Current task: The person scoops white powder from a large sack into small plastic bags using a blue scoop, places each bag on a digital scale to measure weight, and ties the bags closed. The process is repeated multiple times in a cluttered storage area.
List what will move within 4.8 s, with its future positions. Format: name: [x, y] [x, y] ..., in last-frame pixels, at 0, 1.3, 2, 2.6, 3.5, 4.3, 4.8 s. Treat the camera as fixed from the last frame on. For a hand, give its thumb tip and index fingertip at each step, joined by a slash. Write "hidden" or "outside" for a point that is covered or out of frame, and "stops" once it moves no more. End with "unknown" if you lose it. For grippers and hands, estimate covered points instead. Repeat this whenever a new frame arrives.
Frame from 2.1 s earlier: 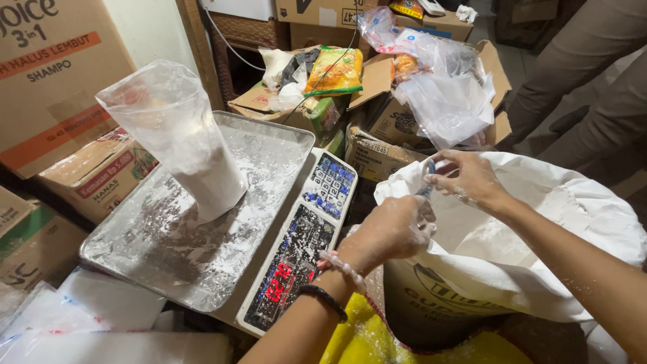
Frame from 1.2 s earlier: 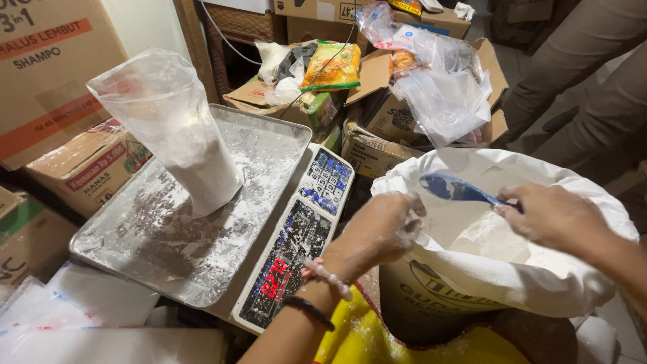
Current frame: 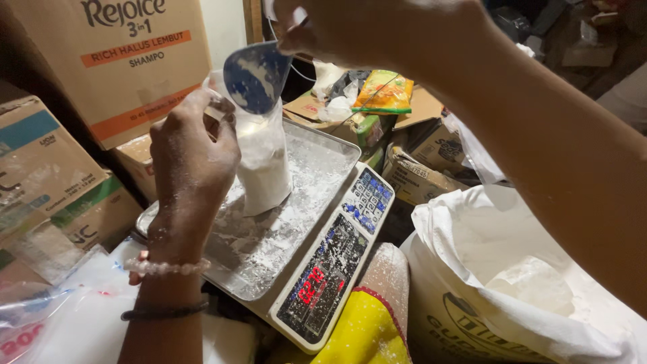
blue plastic scoop: hidden [261, 132] [269, 99] [281, 75] [311, 101] [369, 158] [443, 200]
left hand: [227, 115]/[227, 105] [215, 135]/[220, 128] [189, 113]/[214, 107] [189, 97]/[218, 96] [203, 130]/[230, 128] [296, 154]/[323, 166] [367, 169]/[391, 185]

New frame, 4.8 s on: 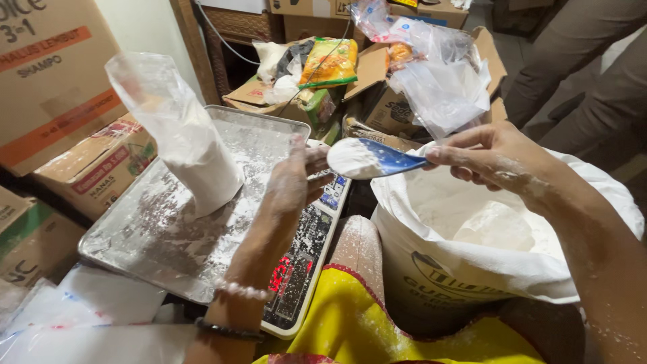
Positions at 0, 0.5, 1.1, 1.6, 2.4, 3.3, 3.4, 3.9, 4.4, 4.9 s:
blue plastic scoop: [379, 160] [470, 178] [464, 187] [424, 158] [206, 63] [133, 131] [134, 133] [122, 101] [116, 59] [128, 60]
left hand: [293, 143]/[328, 155] [392, 163]/[397, 187] [388, 164]/[391, 187] [321, 144]/[335, 154] [184, 147]/[204, 149] [144, 168]/[145, 146] [145, 165]/[149, 149] [130, 157]/[120, 132] [88, 155]/[96, 109] [71, 153]/[84, 109]
right hand: [435, 153]/[435, 166] [506, 193]/[515, 188] [497, 199]/[508, 193] [462, 162]/[484, 151] [297, 43]/[311, 48] [160, 84]/[166, 69] [159, 87]/[167, 72] [162, 67]/[183, 70] [194, 24]/[217, 34] [216, 33]/[237, 36]

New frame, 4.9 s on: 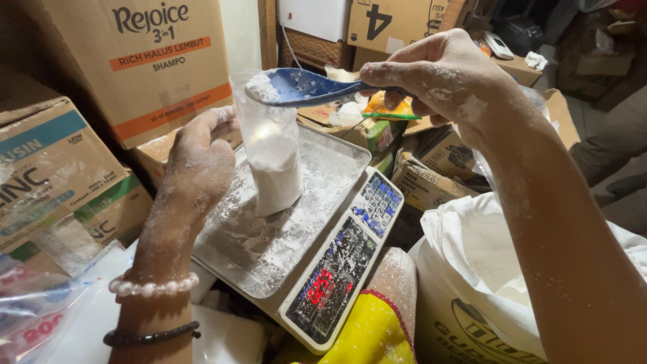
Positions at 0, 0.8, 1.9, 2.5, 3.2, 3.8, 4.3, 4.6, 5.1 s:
blue plastic scoop: [302, 88] [321, 108] [461, 200] [521, 259] [472, 253] stops
left hand: [217, 147]/[229, 113] [248, 172]/[281, 146] [403, 228]/[422, 203] [463, 258]/[481, 239] [431, 235]/[451, 217] [347, 199]/[366, 176] [236, 162]/[257, 151] [210, 137]/[232, 89] [222, 123]/[216, 116]
right hand: [368, 76]/[375, 80] [396, 101]/[394, 109] [539, 221]/[534, 234] [556, 276]/[564, 278] [484, 209]/[487, 209] [388, 169]/[388, 166] [312, 107]/[313, 107] [259, 87]/[291, 66] [292, 78]/[288, 80]

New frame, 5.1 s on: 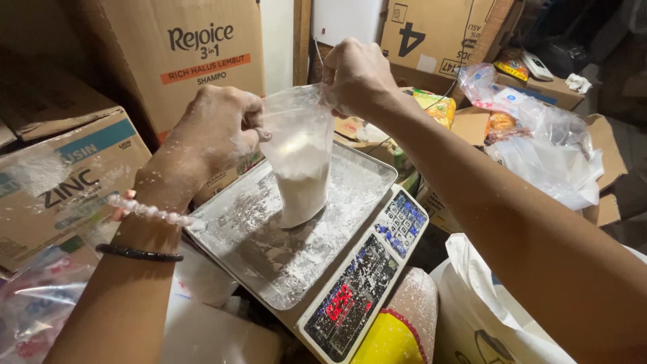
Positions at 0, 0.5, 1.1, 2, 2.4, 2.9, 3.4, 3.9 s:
small clear bag of white powder: [300, 159] [299, 163] [304, 183] [304, 184] [306, 190] [310, 193] [311, 195] [312, 200]
left hand: [265, 138]/[260, 131] [266, 137]/[250, 117] [308, 131]/[314, 121] [304, 157]/[300, 162] [308, 145]/[300, 155] [313, 139]/[304, 160] [318, 154]/[295, 140] [302, 133]/[296, 146]
right hand: [333, 97]/[328, 99] [334, 76]/[335, 63] [279, 173]/[284, 159] [291, 157]/[290, 141] [299, 134]/[290, 139] [290, 123]/[291, 153] [292, 119]/[294, 154] [288, 127]/[270, 153]

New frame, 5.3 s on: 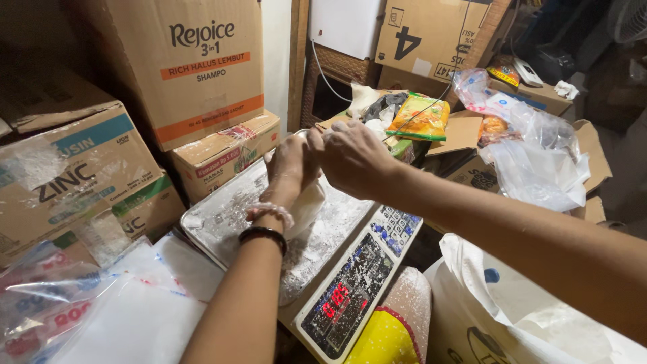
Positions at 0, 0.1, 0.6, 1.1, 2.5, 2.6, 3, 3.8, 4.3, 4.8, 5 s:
small clear bag of white powder: [307, 196] [299, 198] [304, 193] [314, 186] [335, 166] [327, 156] [313, 187] [310, 200] [303, 205] [300, 210] [298, 213]
left hand: [316, 147]/[311, 155] [318, 153]/[315, 164] [320, 134]/[321, 154] [308, 137]/[320, 132] [307, 148]/[307, 158] [304, 149]/[304, 154] [295, 170]/[295, 161] [303, 169]/[303, 164] [301, 170]/[299, 168] stops
right hand: [319, 155]/[323, 143] [320, 153]/[325, 149] [327, 115]/[321, 109] [321, 123]/[309, 122] [308, 160]/[295, 175] [309, 155]/[300, 177] [303, 162]/[312, 120] [313, 163]/[310, 146] [315, 170]/[304, 162] [306, 163]/[307, 157] [305, 162]/[308, 160]

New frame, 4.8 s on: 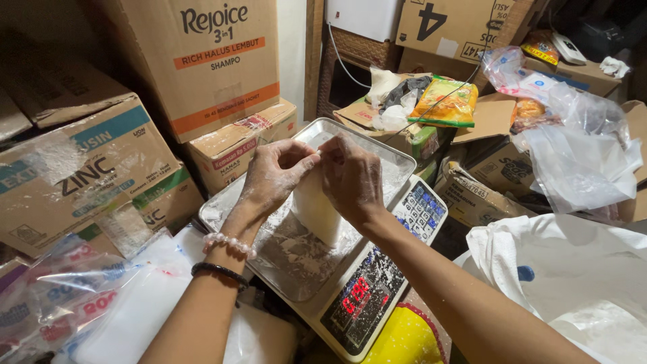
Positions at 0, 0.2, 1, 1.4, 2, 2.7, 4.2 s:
small clear bag of white powder: [316, 204] [315, 207] [319, 199] [323, 200] [323, 197] [320, 199] [443, 253]
left hand: [316, 160]/[314, 159] [316, 162]/[316, 159] [316, 140]/[317, 154] [321, 147]/[317, 152] [319, 155]/[326, 153] [306, 154]/[315, 161] [433, 189]/[445, 197]
right hand: [323, 155]/[324, 148] [322, 154]/[326, 151] [322, 173]/[322, 165] [319, 158]/[326, 153] [311, 134]/[317, 138] [336, 141]/[317, 164] [504, 214]/[438, 214]

